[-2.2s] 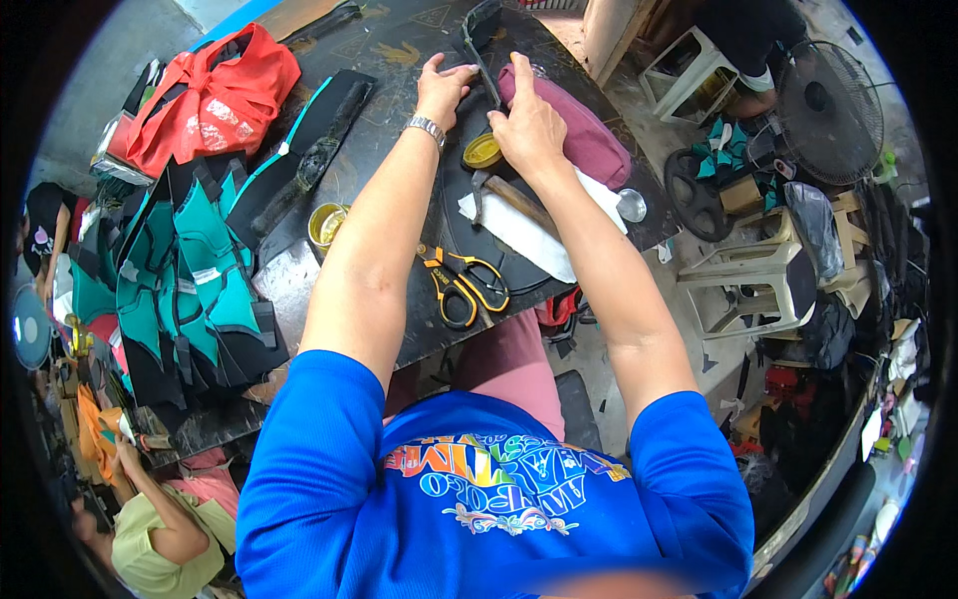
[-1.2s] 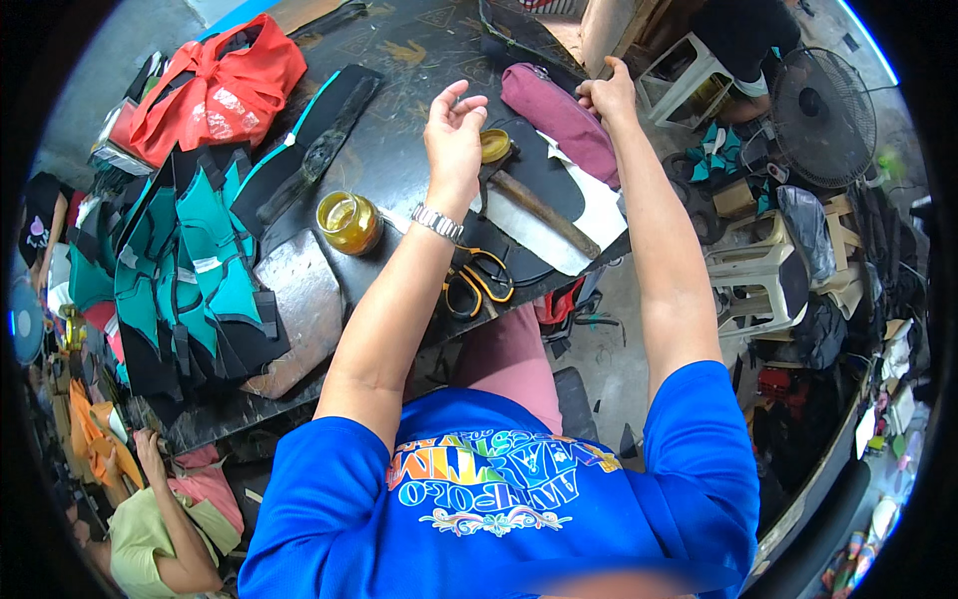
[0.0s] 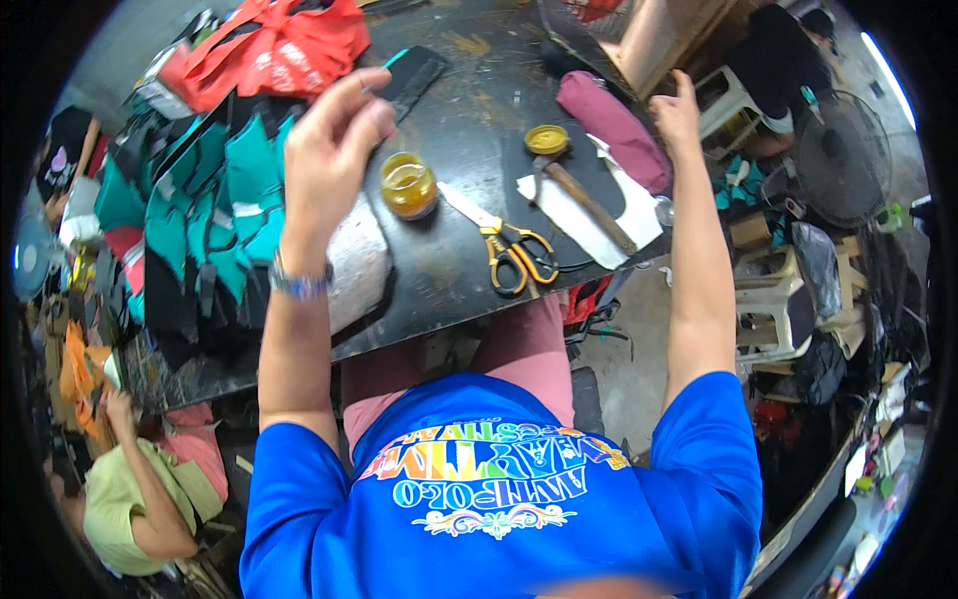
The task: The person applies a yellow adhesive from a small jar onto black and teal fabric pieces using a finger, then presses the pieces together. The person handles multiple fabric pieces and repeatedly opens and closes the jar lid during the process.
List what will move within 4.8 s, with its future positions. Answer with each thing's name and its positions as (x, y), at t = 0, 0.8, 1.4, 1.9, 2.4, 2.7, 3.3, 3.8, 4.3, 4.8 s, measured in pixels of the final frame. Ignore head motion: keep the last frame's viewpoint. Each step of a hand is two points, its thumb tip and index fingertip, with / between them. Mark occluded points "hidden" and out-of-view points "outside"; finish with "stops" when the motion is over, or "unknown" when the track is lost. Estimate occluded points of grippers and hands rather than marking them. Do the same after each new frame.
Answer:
black fabric piece: (587, 52) (520, 52) stops
black fabric piece with teal lining: (404, 81) (332, 113) (174, 170) (267, 242) (293, 249) (344, 269) (346, 264) (346, 271) (340, 275) (357, 260)
left hand: (379, 113)/(384, 84) (323, 110)/(337, 92) (175, 142)/(164, 120) (249, 198)/(261, 166) (281, 206)/(299, 158) (333, 207)/(352, 162) (332, 216)/(350, 166) (322, 208)/(344, 168) (318, 209)/(337, 176) (350, 219)/(359, 179)
right hand: (652, 98)/(672, 69) (437, 163)/(433, 153) (385, 138)/(419, 149) (388, 139)/(424, 136) (494, 146)/(462, 119) (438, 154)/(396, 100) (435, 167)/(399, 115) (423, 213)/(384, 181) (419, 257)/(366, 251) (356, 150)/(276, 46)

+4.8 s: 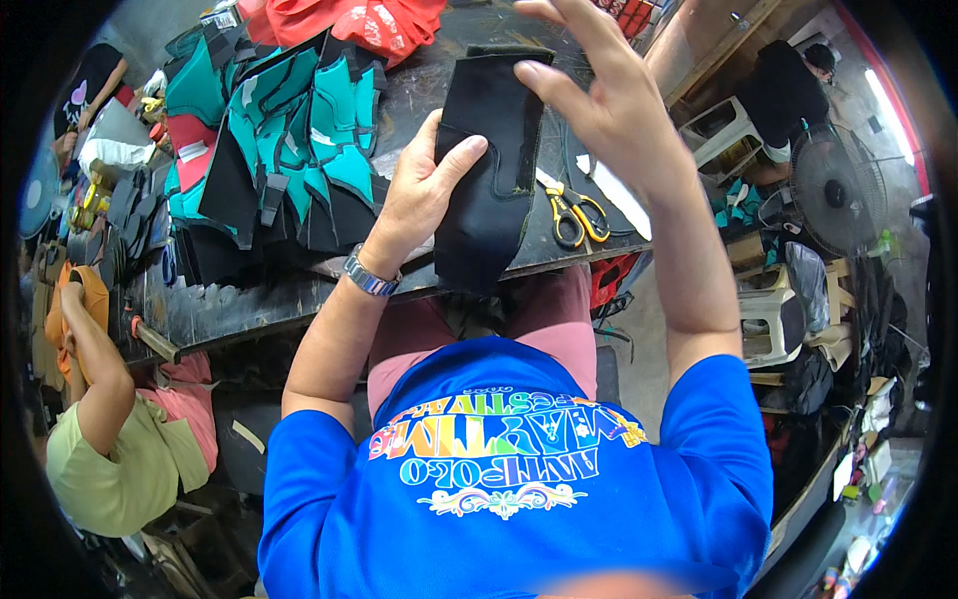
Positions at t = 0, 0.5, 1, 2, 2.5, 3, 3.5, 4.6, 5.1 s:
black fabric piece with teal lining: (489, 165) (386, 228) (403, 203) (462, 161) (458, 172) (453, 184) (443, 196) (435, 197) (448, 157)
left hand: (477, 137)/(480, 112) (348, 142)/(357, 146) (362, 136)/(393, 132) (430, 150)/(441, 115) (431, 181)/(442, 129) (430, 199)/(446, 139) (421, 210)/(427, 117) (393, 206)/(433, 141) (459, 229)/(454, 190)
right hand: (542, 68)/outside (461, 107)/(466, 43) (388, 122)/(379, 53) (484, 110)/(461, 70) (493, 130)/(465, 80) (485, 149)/(462, 84) (473, 160)/(447, 92) (460, 165)/(441, 92) (470, 72)/(473, 32)

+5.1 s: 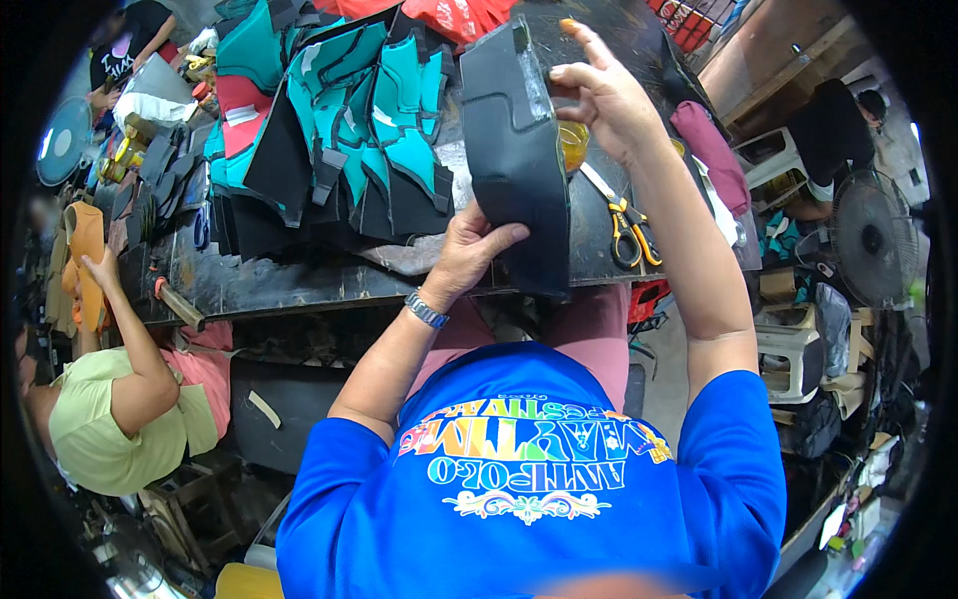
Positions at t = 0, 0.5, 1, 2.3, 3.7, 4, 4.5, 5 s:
black fabric piece with teal lining: (518, 157) (506, 207) (508, 213) (522, 239) (508, 202) (508, 192) stops
left hand: (521, 233)/(519, 192) (500, 208)/(490, 165) (501, 216)/(504, 183) (507, 211)/(522, 185) (500, 188)/(494, 156) (496, 181)/(492, 150) (497, 177)/(496, 153) (500, 180)/(500, 154)
right hand: (555, 74)/(558, 32) (547, 128)/(566, 124) (581, 115)/(579, 102) (573, 208)/(564, 177) (593, 143)/(578, 129) (603, 154)/(582, 139) (586, 230)/(562, 209) (579, 229)/(543, 205)

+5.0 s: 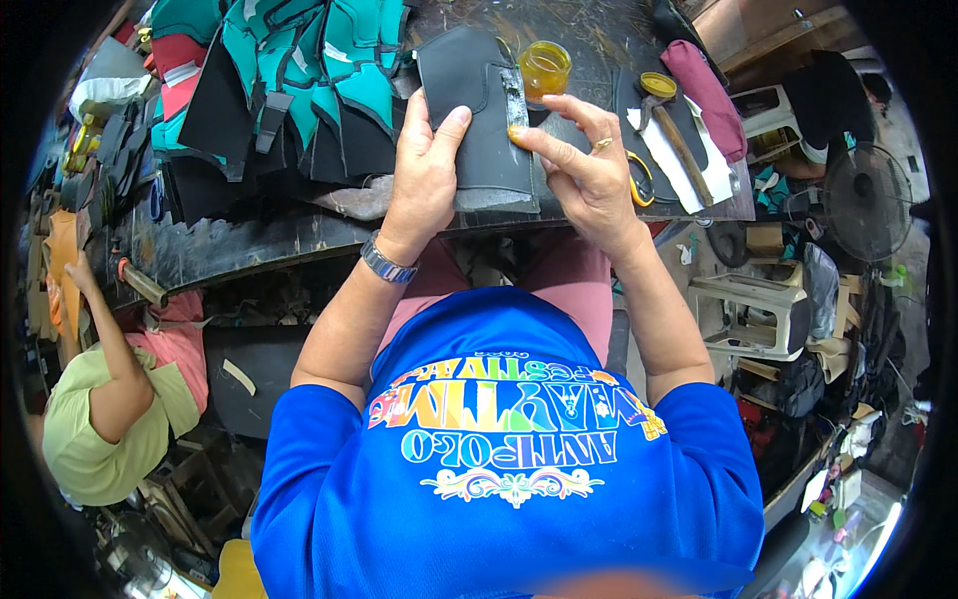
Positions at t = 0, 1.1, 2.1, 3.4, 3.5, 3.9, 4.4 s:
black fabric piece with teal lining: (479, 120) (474, 111) (538, 14) (556, 22) (556, 22) (556, 22) hidden
gold jar lid: (657, 85) (657, 85) (657, 85) (572, 161) (568, 172) (577, 204) (603, 242)
left hand: (466, 109)/(466, 82) (462, 99)/(462, 71) outside (564, 179)/(573, 162) (562, 192)/(569, 176) (567, 239)/(565, 219) (539, 216)/(542, 211)
right hand: (558, 164)/(516, 136) (563, 159)/(525, 155) (606, 176)/(651, 132) (576, 199)/(629, 100) (571, 211)/(626, 108) (579, 240)/(620, 137) (622, 269)/(639, 173)

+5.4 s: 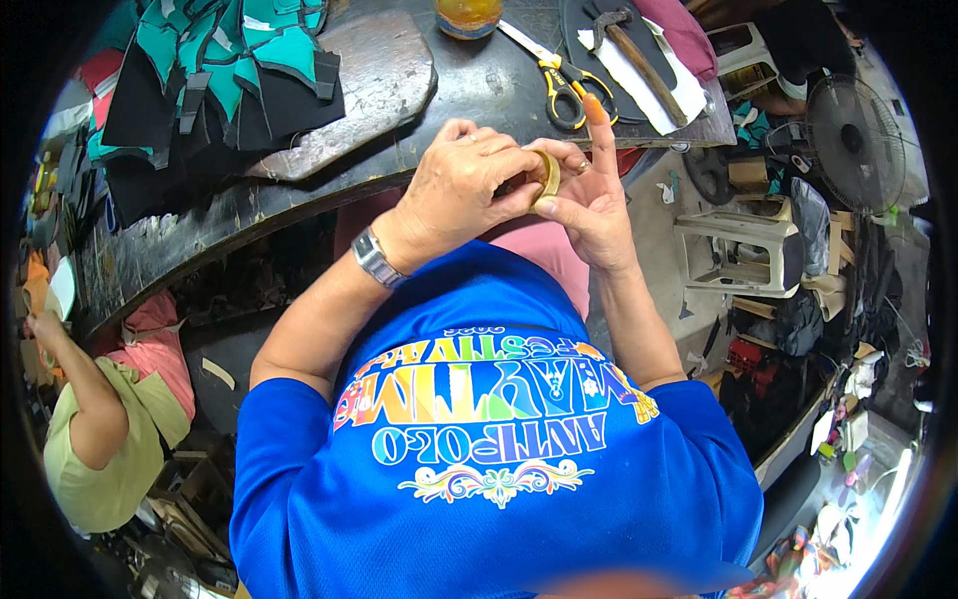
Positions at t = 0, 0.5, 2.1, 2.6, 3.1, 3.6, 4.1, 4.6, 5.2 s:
gold jar lid: (543, 174) (547, 189) (527, 201) (558, 187) (536, 186) (524, 188) (559, 184) (526, 181) (620, 151)
left hand: (530, 191)/(531, 174) (490, 185)/(489, 170) (513, 198)/(512, 183) (480, 193)/(479, 181) (515, 193)/(519, 182) (513, 196)/(503, 182) (375, 62)/(379, 43) (510, 177)/(506, 168) (403, 84)/(403, 72)
right hand: (541, 207)/(586, 101) (558, 211)/(598, 105) (525, 216)/(565, 119) (581, 193)/(601, 116) (545, 206)/(582, 111) (527, 199)/(565, 117) (577, 183)/(589, 123) (524, 202)/(565, 119) (629, 158)/(660, 113)

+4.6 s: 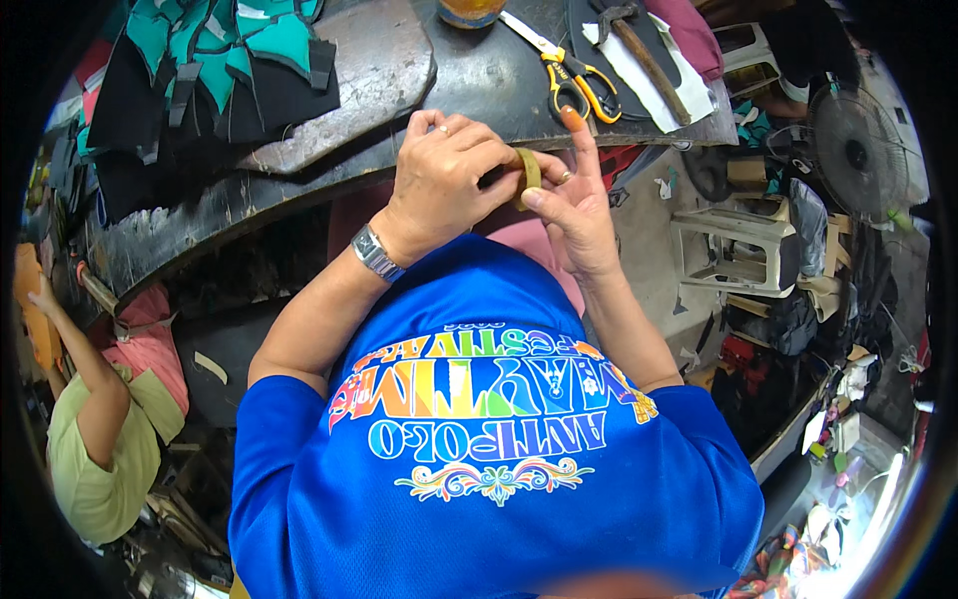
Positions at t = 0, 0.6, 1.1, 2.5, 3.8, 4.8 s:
gold jar lid: (527, 177) (620, 149) (529, 145) (522, 122) (556, 12) (556, 12)
left hand: (510, 172)/(506, 163) (402, 74)/(402, 62) (506, 153)/(499, 143) (506, 109)/(496, 103) (514, 84)/(504, 54) (626, 112)/(606, 104)
right hand: (524, 199)/(567, 114) (633, 156)/(665, 111) (545, 160)/(586, 76) (523, 139)/(562, 60) (524, 99)/(543, 24) (667, 101)/(695, 57)

